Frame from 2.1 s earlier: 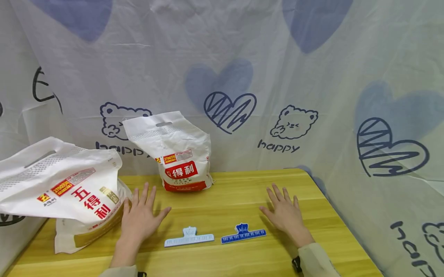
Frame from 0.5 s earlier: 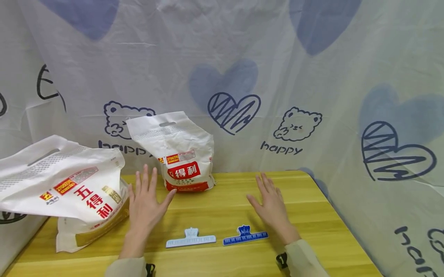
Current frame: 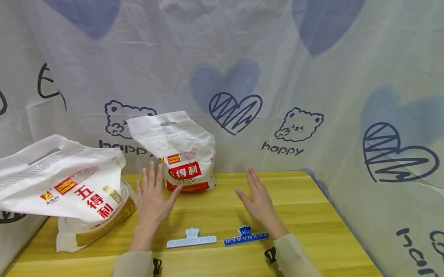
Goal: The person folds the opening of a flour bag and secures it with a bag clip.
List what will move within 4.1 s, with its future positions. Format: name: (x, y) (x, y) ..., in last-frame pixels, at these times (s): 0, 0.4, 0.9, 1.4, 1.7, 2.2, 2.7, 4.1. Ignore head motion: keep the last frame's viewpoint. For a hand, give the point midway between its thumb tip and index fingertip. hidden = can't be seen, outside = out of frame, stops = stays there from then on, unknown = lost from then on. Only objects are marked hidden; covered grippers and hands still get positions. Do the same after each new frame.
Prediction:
small white flour bag with red label: (183, 155) (183, 155) (183, 155) (183, 155) (183, 155) (183, 154) (182, 154) (202, 157)
left hand: (172, 173) (174, 170) (172, 164) (172, 162) (173, 162) (174, 161) (175, 160) (195, 163)
right hand: (239, 177) (229, 173) (217, 169) (209, 164) (208, 161) (206, 160) (206, 160) (224, 163)

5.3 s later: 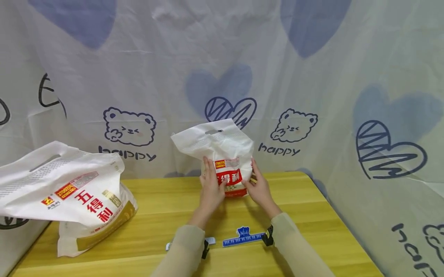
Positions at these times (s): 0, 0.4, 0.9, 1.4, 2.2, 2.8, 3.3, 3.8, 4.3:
left hand: (216, 168) (216, 169) (213, 169) (207, 167) (207, 151) (215, 134) (222, 129) stops
right hand: (245, 167) (247, 168) (249, 169) (253, 167) (259, 154) (259, 148) (256, 145) (252, 144) (251, 146)

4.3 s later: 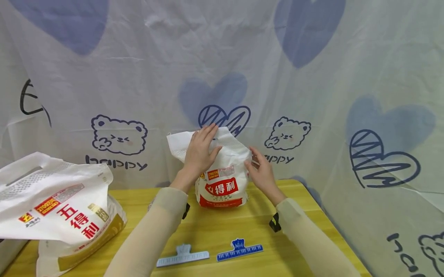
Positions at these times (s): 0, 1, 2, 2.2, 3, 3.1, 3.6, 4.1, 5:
left hand: (218, 136) (216, 138) (213, 143) (212, 144) (209, 148) (209, 149) (214, 153) (214, 146) (214, 145)
right hand: (245, 154) (246, 155) (246, 156) (246, 156) (246, 161) (245, 162) (241, 162) stops

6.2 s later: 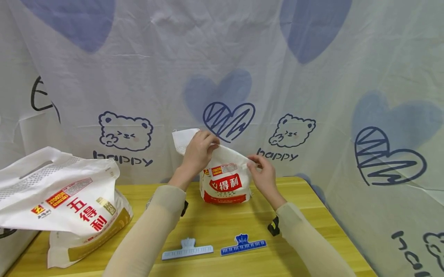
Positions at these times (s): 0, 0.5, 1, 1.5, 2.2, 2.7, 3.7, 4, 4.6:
right hand: (246, 159) (249, 164) (246, 179) (241, 196) (237, 220) (235, 231) (237, 234) stops

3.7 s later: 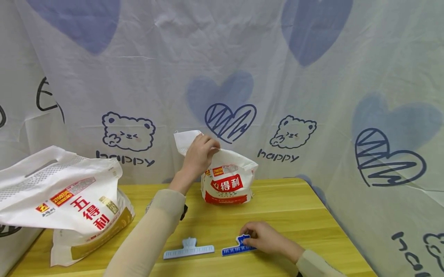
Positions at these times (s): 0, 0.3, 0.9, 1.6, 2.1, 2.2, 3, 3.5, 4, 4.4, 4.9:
dark blue bag clip: (244, 246) (244, 247) (245, 245) (245, 234) (243, 221) (242, 218) (244, 197) (248, 182) (251, 169) (249, 159) (246, 156)
right hand: (238, 234) (238, 235) (241, 234) (243, 226) (243, 215) (242, 213) (244, 195) (250, 182) (253, 170) (251, 161) (250, 155)

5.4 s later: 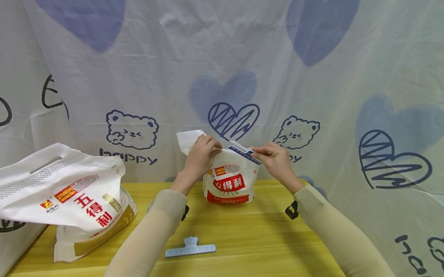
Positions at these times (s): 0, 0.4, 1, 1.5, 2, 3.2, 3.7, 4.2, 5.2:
dark blue bag clip: (246, 154) (243, 154) (241, 158) (239, 159) (238, 157) (241, 157) stops
left hand: (219, 148) (219, 148) (218, 147) (218, 148) (218, 148) (211, 154) (198, 160) (187, 168) (135, 183)
right hand: (249, 152) (246, 152) (243, 155) (240, 157) (240, 158) (244, 154) (243, 160) (230, 169) (185, 187)

